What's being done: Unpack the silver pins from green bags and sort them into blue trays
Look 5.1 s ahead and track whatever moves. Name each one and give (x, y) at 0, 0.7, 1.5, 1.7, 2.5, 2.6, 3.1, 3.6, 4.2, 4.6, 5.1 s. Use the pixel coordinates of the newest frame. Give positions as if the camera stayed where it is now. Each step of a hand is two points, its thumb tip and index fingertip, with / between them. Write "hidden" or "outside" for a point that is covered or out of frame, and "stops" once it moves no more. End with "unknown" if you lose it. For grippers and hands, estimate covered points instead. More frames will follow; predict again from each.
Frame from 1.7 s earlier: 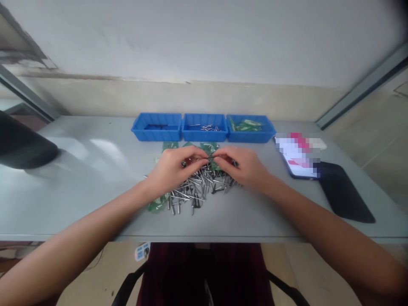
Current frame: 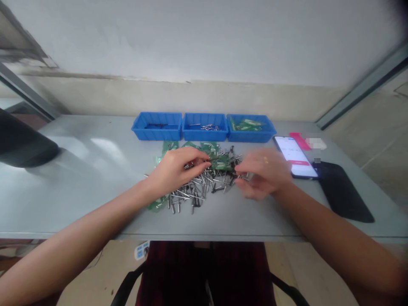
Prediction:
left hand: (208, 165)/(207, 164) (208, 164)/(208, 163) (207, 162)/(207, 162) (206, 160)/(207, 160) (207, 162)/(206, 161) (207, 162)/(207, 162) (206, 163)/(207, 162) (206, 160)/(207, 160) (209, 165)/(209, 163) (215, 172)/(213, 170) (216, 179)/(217, 173)
right hand: (232, 178)/(232, 178) (219, 161)/(216, 161) (217, 164)/(216, 160) (218, 162)/(215, 160) (218, 163)/(217, 162) (218, 163)/(217, 162) (217, 163)/(215, 160) (219, 161)/(217, 162) (216, 166)/(215, 165) (217, 169)/(214, 169) (216, 171)/(214, 170)

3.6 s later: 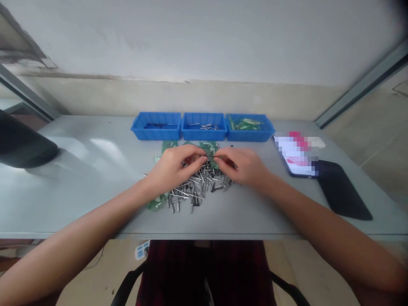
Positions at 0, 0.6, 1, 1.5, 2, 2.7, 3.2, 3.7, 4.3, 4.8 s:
black screw: (210, 156) (211, 161) (210, 165) (210, 167) (209, 166) (209, 165) (209, 168) (206, 162) (207, 159) (208, 158)
left hand: (205, 159)/(206, 160) (208, 164)/(208, 163) (215, 171)/(212, 169) (215, 178)/(216, 172) (216, 178)/(216, 172) (214, 175)/(216, 166) (214, 177)/(215, 170) (204, 168)/(209, 157) (206, 167)/(206, 158) (203, 163)/(204, 164)
right hand: (218, 161)/(216, 161) (216, 165)/(214, 164) (216, 169)/(213, 169) (216, 170)/(213, 169) (216, 168)/(213, 169) (216, 166)/(214, 167) (215, 168)/(212, 168) (209, 169)/(209, 170) (212, 161)/(210, 163) (215, 160)/(214, 161)

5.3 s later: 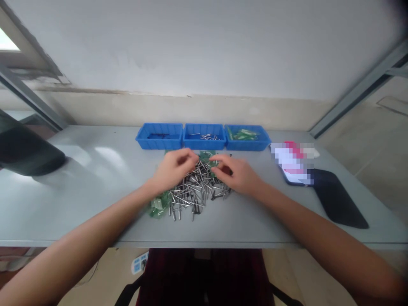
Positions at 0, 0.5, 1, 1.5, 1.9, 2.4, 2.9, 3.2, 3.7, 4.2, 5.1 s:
black screw: (197, 158) (169, 128) hidden hidden hidden hidden hidden hidden hidden hidden hidden
black screw: hidden hidden hidden hidden hidden hidden (208, 172) (209, 169) (206, 149) (210, 160) (211, 160)
left hand: (197, 158)/(196, 165) (167, 131)/(168, 134) (173, 132)/(178, 135) (186, 171)/(187, 172) (182, 177)/(181, 178) (198, 168)/(201, 169) (203, 172)/(206, 174) (207, 168)/(209, 170) (207, 148)/(207, 147) (206, 157)/(208, 157) (209, 166)/(217, 155)
right hand: (214, 170)/(209, 163) (211, 178)/(206, 176) (213, 175)/(209, 176) (213, 175)/(210, 177) (213, 176)/(210, 177) (213, 175)/(209, 173) (210, 177)/(208, 176) (211, 175)/(211, 173) (211, 157)/(210, 158) (213, 165)/(211, 166) (210, 165)/(215, 171)

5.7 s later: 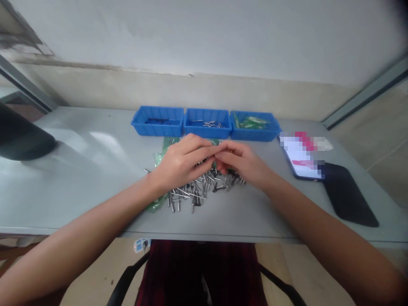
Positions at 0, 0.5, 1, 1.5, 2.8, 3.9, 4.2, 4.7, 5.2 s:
black screw: (215, 153) (217, 144) stops
left hand: (212, 159)/(224, 151) (209, 151)/(219, 150) (209, 148)/(217, 146) (208, 146)/(214, 144) (209, 148)/(211, 145) (209, 148)/(211, 147) (208, 145)/(208, 144) (211, 155)/(215, 141) (212, 155)/(216, 140)
right hand: (216, 154)/(214, 160) (222, 144)/(219, 148) (222, 143)/(221, 152) (220, 146)/(222, 156) (220, 146)/(222, 155) (219, 148)/(221, 157) (219, 148)/(222, 159) (216, 151)/(217, 159) (216, 152)/(216, 160)

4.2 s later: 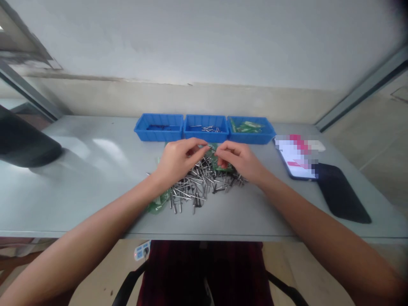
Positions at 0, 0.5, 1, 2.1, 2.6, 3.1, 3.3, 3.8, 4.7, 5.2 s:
blue tray with black screws: (159, 128) (159, 128) (159, 128) (159, 128) (159, 128) (159, 128) (159, 128) (159, 128) (150, 135) (158, 138)
blue tray with green bags: (251, 130) (251, 130) (251, 130) (251, 130) (251, 130) (251, 130) (251, 130) (251, 130) (253, 139) (251, 144)
black screw: (213, 149) (213, 148) (213, 149) (216, 150) (216, 148) (214, 151) (215, 151) (181, 129) hidden hidden
left hand: (206, 148)/(207, 147) (210, 157)/(214, 144) (211, 157)/(214, 144) (211, 162)/(217, 149) (212, 162)/(217, 147) (209, 156)/(209, 157) (209, 156)/(209, 158) (181, 131)/(182, 135) (170, 138)/(162, 143) (181, 138)/(174, 147)
right hand: (217, 151)/(220, 161) (215, 154)/(216, 161) (214, 154)/(215, 162) (217, 147)/(218, 154) (218, 148)/(218, 154) (221, 148)/(220, 149) (221, 147)/(220, 149) (218, 150)/(215, 149) (249, 144)/(249, 143) (237, 146)/(241, 150)

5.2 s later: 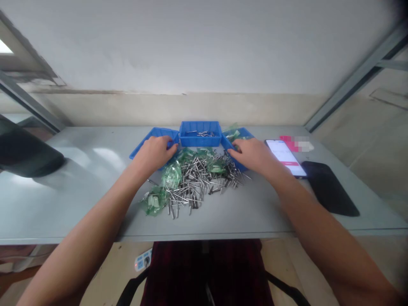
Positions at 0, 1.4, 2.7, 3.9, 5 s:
left hand: (178, 144)/(171, 152) (200, 169)/(200, 171) (201, 157)/(197, 162) (196, 157)/(194, 132) (198, 158)/(203, 156)
right hand: (230, 150)/(234, 153) (207, 174)/(209, 177) (211, 150)/(210, 151) (207, 158)/(205, 163) (212, 144)/(204, 161)

